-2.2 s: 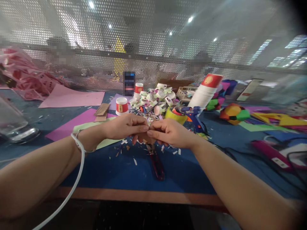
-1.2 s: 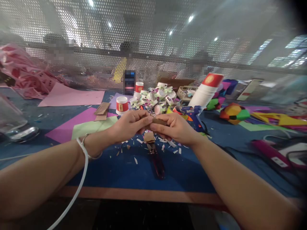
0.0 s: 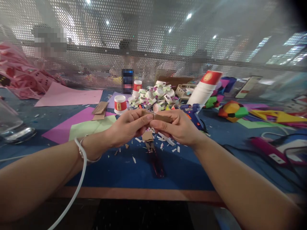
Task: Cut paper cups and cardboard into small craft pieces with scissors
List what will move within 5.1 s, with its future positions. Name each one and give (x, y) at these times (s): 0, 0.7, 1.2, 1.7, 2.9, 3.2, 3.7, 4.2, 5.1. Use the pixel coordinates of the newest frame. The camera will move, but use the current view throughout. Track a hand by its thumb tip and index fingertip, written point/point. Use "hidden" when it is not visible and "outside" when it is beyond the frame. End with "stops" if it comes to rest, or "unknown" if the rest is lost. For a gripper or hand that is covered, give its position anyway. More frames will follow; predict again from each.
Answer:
dark red thread snips: (155, 161) (155, 161) (155, 161) (155, 161) (166, 159) (165, 148) (163, 130) (160, 114) hidden
brown cardboard strip: (162, 118) (156, 122) (151, 128) (152, 127) hidden hidden hidden hidden hidden
left hand: (155, 115)/(148, 125) (142, 125)/(135, 131) (143, 117)/(140, 120) (150, 128)/(146, 125) (141, 120)/(141, 118) (147, 123)/(142, 129) (154, 119)/(155, 126) (150, 113)/(150, 121) (145, 113)/(141, 112)
right hand: (151, 125)/(160, 133) (144, 127)/(160, 132) (142, 134)/(150, 138) (145, 135)/(153, 135) (157, 146)/(162, 144) (158, 137)/(162, 137) (153, 127)/(156, 129) (149, 121)/(151, 120) (150, 113)/(147, 112)

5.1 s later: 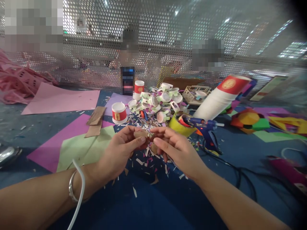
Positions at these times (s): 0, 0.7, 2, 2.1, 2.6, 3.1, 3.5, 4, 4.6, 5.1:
round brown cardboard piece: (141, 135) (145, 142) (147, 145) (148, 146) (146, 140) (148, 142) (147, 143) (147, 142) (147, 146) (148, 143)
left hand: (148, 136)/(143, 133) (153, 142)/(143, 143) (155, 145)/(148, 147) (155, 145)/(148, 147) (153, 140)/(148, 148) (155, 142)/(150, 152) (156, 145)/(150, 156) (155, 143)/(147, 156) (156, 146)/(149, 159) (155, 144)/(148, 155)
right hand: (154, 138)/(151, 132) (154, 141)/(150, 141) (156, 142)/(157, 145) (157, 142)/(158, 145) (157, 142)/(158, 144) (157, 143)/(159, 144) (158, 146)/(159, 147) (158, 144)/(159, 146) (155, 148)/(157, 147) (156, 142)/(157, 145)

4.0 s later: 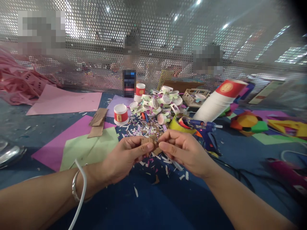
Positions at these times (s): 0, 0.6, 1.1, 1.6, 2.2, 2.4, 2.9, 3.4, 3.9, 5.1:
dark red thread snips: hidden hidden hidden (169, 138) (163, 140) (164, 145) (168, 146) (169, 148) (158, 141) hidden
round brown cardboard piece: (148, 142) (149, 146) (150, 144) (151, 144) (151, 149) (152, 151) (157, 153) (149, 146) (142, 140) (146, 146)
left hand: (157, 143)/(149, 156) (157, 146)/(151, 158) (156, 144)/(149, 155) (158, 147)/(148, 156) (160, 151)/(151, 159) (159, 158)/(149, 162) (161, 150)/(152, 162) (145, 132)/(142, 139) (152, 141)/(148, 140) (152, 143)/(148, 147)
right hand: (159, 144)/(160, 146) (157, 148)/(158, 147) (157, 142)/(158, 146) (163, 135)/(161, 135) (157, 153)/(156, 141) (157, 162)/(157, 148) (159, 162)/(161, 148) (154, 158)/(160, 150) (152, 149)/(154, 144) (152, 151)/(153, 147)

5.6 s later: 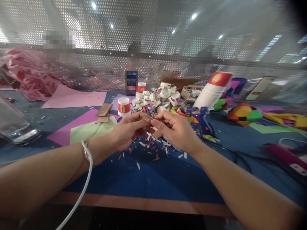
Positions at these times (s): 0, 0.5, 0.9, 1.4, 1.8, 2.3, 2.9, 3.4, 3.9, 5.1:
left hand: (151, 119)/(148, 123) (152, 120)/(148, 124) (153, 120)/(149, 124) (152, 120)/(148, 124) (157, 121)/(152, 129) (156, 123)/(151, 130) (156, 124)/(151, 128) (156, 122)/(153, 128) (155, 122)/(154, 128) (156, 120)/(150, 130)
right hand: (151, 123)/(155, 126) (151, 121)/(154, 127) (151, 121)/(155, 128) (151, 121)/(157, 128) (151, 122)/(156, 127) (150, 124)/(155, 128) (152, 122)/(155, 129) (153, 117)/(162, 130) (152, 122)/(157, 129) (153, 123)/(157, 130)

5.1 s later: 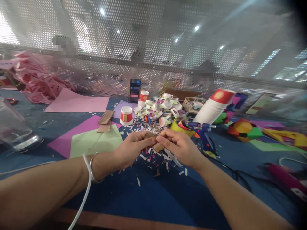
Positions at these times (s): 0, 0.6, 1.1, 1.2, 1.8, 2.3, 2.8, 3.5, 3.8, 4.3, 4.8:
dark red thread snips: hidden hidden hidden hidden hidden hidden (159, 155) (155, 159) (155, 159) (158, 156) (173, 131)
shortened red and white paper cup: (127, 116) (127, 116) (127, 116) (127, 116) (127, 116) (127, 116) (127, 116) (127, 116) (126, 115) (130, 114) (151, 130)
round brown cardboard piece: (151, 137) (151, 136) (151, 135) (152, 136) (144, 148) (139, 158) stops
left hand: (159, 138)/(153, 147) (158, 135)/(149, 143) (157, 136)/(149, 142) (158, 137)/(150, 143) (149, 132)/(148, 138) (131, 151)/(130, 147) (122, 133)/(123, 132) unknown
right hand: (156, 140)/(159, 146) (156, 137)/(158, 146) (156, 139)/(162, 147) (156, 139)/(162, 148) (165, 129)/(168, 138) (158, 137)/(163, 141) (152, 158)/(158, 155) (152, 163)/(156, 158) (151, 162)/(155, 158) (150, 158)/(154, 154) (161, 131)/(162, 130)

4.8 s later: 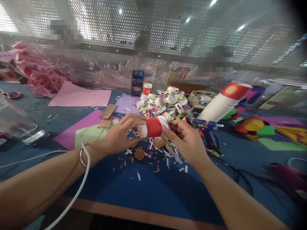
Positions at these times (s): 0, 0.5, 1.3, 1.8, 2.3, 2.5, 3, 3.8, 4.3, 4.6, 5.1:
dark red thread snips: (176, 130) (175, 130) (172, 131) (167, 129) (152, 137) stops
shortened red and white paper cup: (153, 127) (154, 127) (152, 125) (146, 120) (148, 120) (148, 120) (147, 120) (146, 120) (146, 121) stops
left hand: (141, 136)/(146, 124) (145, 131)/(145, 128) (146, 132)/(146, 121) (144, 129)/(140, 116) (146, 132)/(141, 118) (147, 132)/(141, 119) (146, 132)/(138, 120) (146, 132)/(135, 123) (145, 132)/(136, 123) (146, 133)/(136, 123) (146, 135)/(137, 126)
right hand: (163, 130)/(164, 128) (163, 131)/(164, 131) (161, 131)/(163, 130) (160, 132)/(162, 129) (150, 139)/(149, 142) (150, 139)/(148, 143) (151, 139)/(150, 144) (152, 139)/(150, 145) (151, 139)/(150, 145) (152, 139)/(150, 146) (152, 139)/(151, 147)

